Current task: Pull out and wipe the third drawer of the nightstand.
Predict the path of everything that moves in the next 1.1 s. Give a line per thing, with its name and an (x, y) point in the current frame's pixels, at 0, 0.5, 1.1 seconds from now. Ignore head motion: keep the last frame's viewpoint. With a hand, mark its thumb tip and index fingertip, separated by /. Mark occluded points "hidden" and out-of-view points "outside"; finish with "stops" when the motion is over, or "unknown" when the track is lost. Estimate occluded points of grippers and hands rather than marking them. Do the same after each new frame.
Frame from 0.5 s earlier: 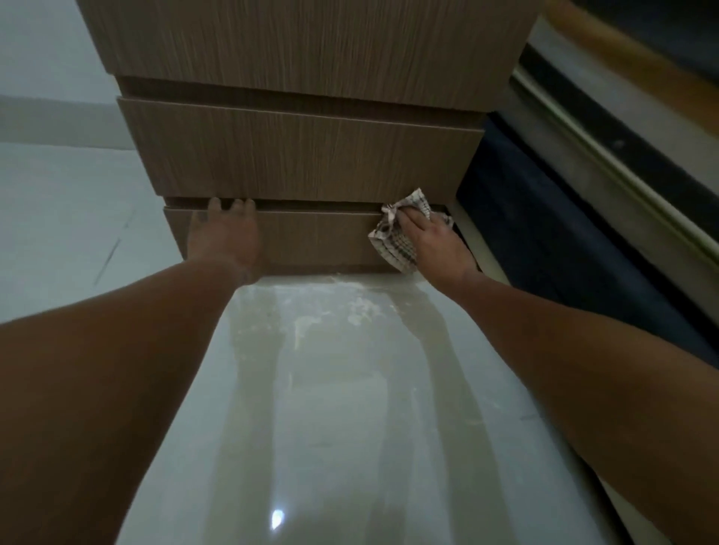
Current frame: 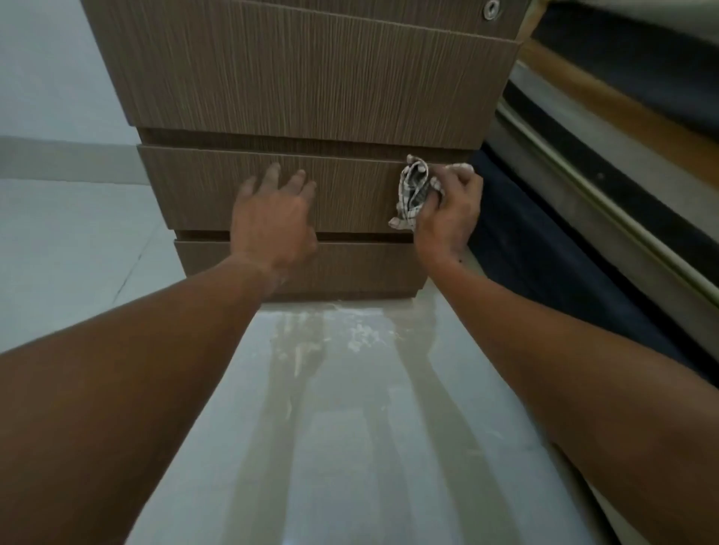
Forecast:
checkered cloth: (421, 191) (476, 143) outside
left hand: (308, 224)/(308, 175) (330, 133)/(322, 132) outside
right hand: (436, 192)/(431, 174) (492, 156)/(506, 135) outside

